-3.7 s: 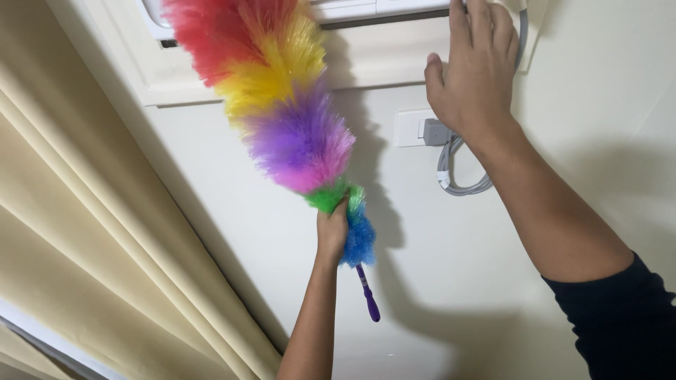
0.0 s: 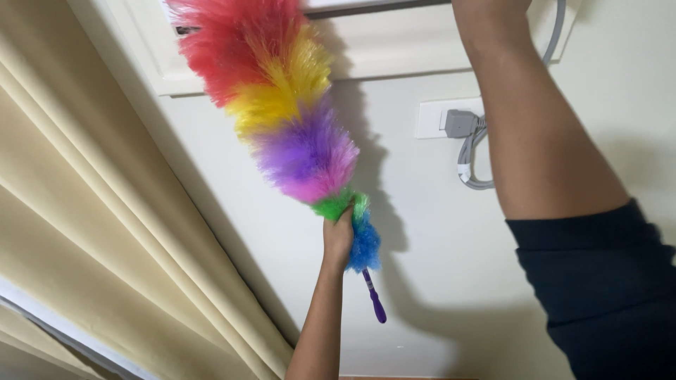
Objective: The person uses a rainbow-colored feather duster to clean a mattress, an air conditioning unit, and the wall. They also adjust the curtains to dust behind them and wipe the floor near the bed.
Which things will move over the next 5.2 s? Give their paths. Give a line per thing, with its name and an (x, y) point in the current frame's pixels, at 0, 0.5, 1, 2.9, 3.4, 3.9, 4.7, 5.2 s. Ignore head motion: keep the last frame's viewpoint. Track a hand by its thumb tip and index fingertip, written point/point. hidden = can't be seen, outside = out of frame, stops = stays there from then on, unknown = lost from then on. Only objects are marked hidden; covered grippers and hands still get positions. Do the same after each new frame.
rainbow feather duster with purple handle: (315, 169) (313, 177) (312, 179) outside outside outside outside outside

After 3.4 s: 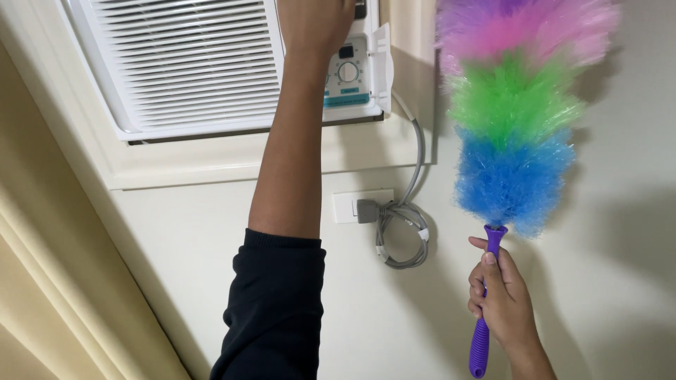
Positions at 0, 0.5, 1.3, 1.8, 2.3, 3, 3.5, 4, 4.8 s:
rainbow feather duster with purple handle: (523, 32) (468, 57) (290, 94) (231, 103) (250, 140) (209, 101) (182, 96) (217, 96) (239, 82)
right hand: (487, 256)/(469, 244) (440, 280)/(448, 238) (327, 247)/(340, 214) (278, 245)/(282, 217) (276, 295)/(277, 296) (257, 197)/(267, 208) (220, 216)/(214, 240) (237, 269)/(252, 222) (245, 201)/(254, 164)

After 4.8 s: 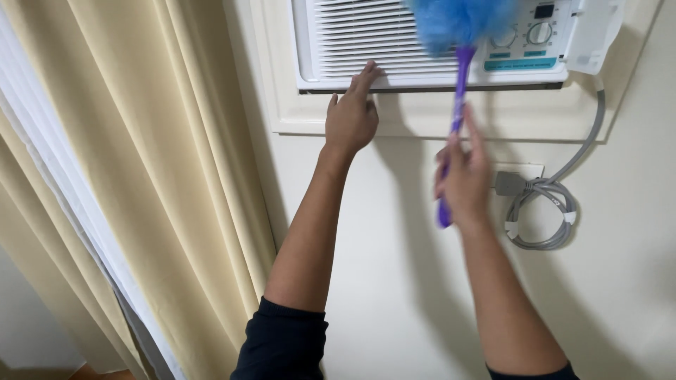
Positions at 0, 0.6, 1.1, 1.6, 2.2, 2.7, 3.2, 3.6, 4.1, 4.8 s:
rainbow feather duster with purple handle: (465, 23) (561, 51) (641, 42) (627, 55) (515, 61) (335, 96) (281, 85) (285, 86) (340, 205) (610, 133)
white hinged air conditioner control panel cover: (594, 34) (585, 35) (579, 36) (515, 61) stops
left hand: (362, 103)/(376, 65) (443, 71)/(418, 38) (576, 50)/(546, 22) (479, 72)/(485, 38) (484, 77)/(461, 43) (351, 99)/(321, 86) (289, 137)/(274, 128) (266, 144)/(256, 132) (291, 156)/(276, 148) (566, 131)/(559, 94)
right hand: (436, 139)/(446, 107) (540, 198)/(561, 164) (575, 198)/(598, 171) (536, 208)/(562, 182) (482, 228)/(496, 200) (434, 240)/(439, 213) (348, 243)/(349, 221) (315, 183)/(318, 160) (452, 311)/(459, 317) (558, 304)/(547, 313)

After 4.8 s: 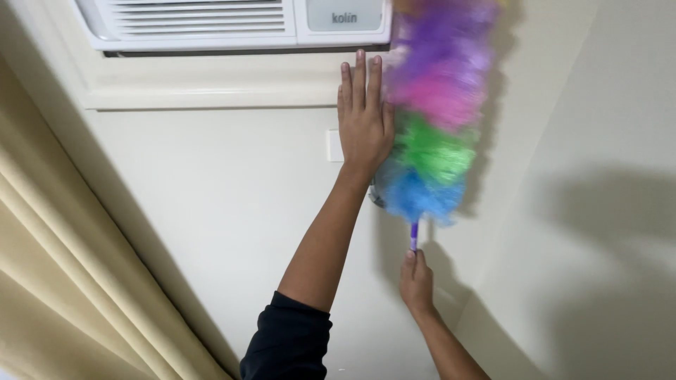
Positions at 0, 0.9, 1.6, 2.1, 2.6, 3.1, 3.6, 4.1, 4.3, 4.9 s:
rainbow feather duster with purple handle: (438, 95) (476, 58) (358, 173) (337, 207) (371, 195) (514, 82) (491, 146) (470, 125) (532, 53) (537, 40)
left hand: (384, 97)/(371, 59) (380, 132)/(365, 98) (319, 144)/(305, 124) (292, 147)/(259, 131) (289, 152)/(254, 134) (420, 208)/(425, 176) (454, 231)/(454, 198) (441, 216)/(439, 183) (445, 213)/(447, 180) (446, 207)/(442, 175)
right hand: (409, 252)/(404, 260) (435, 223)/(425, 235) (377, 274)/(375, 279) (373, 303)/(376, 312) (402, 290)/(401, 296) (440, 225)/(427, 238) (444, 261)/(432, 272) (437, 247)/(427, 260) (472, 196)/(458, 211) (468, 218)/(455, 232)

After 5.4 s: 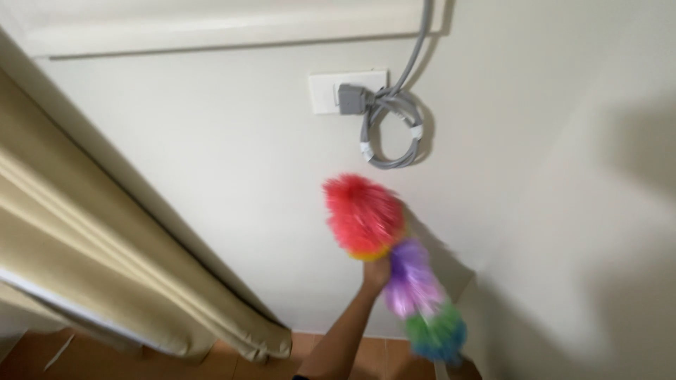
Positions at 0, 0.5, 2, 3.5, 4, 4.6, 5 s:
rainbow feather duster with purple handle: (412, 290) (290, 168) (330, 275) (294, 302) (367, 301) (270, 283) (177, 208)
left hand: (388, 239)/(387, 229) (261, 193)/(230, 184) (308, 247)/(298, 230) (335, 351)/(329, 340) (366, 328)/(363, 319) (332, 251)/(348, 248) (299, 208)/(308, 207)
right hand: (429, 340)/(434, 342) (382, 219)/(386, 211) (413, 281)/(423, 273) (358, 293)/(367, 294) (436, 283)/(447, 280) (393, 261)/(395, 253) (292, 8)/outside

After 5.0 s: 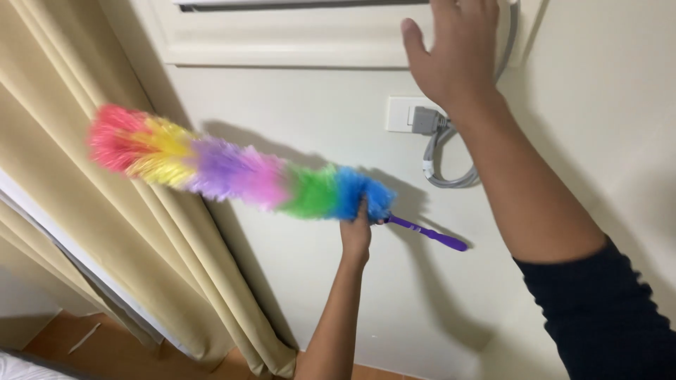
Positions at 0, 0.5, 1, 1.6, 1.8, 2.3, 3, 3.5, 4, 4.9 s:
rainbow feather duster with purple handle: (264, 182) (249, 144) (246, 131) (275, 128) (277, 131) (287, 134) (290, 137) (283, 134) (274, 141) (340, 212)
left hand: (364, 194)/(370, 195) (350, 166)/(351, 176) (346, 155)/(350, 165) (361, 160)/(365, 165) (365, 165)/(369, 167) (370, 168)/(374, 171) (369, 171)/(373, 176) (366, 165)/(370, 168) (359, 166)/(364, 173) outside

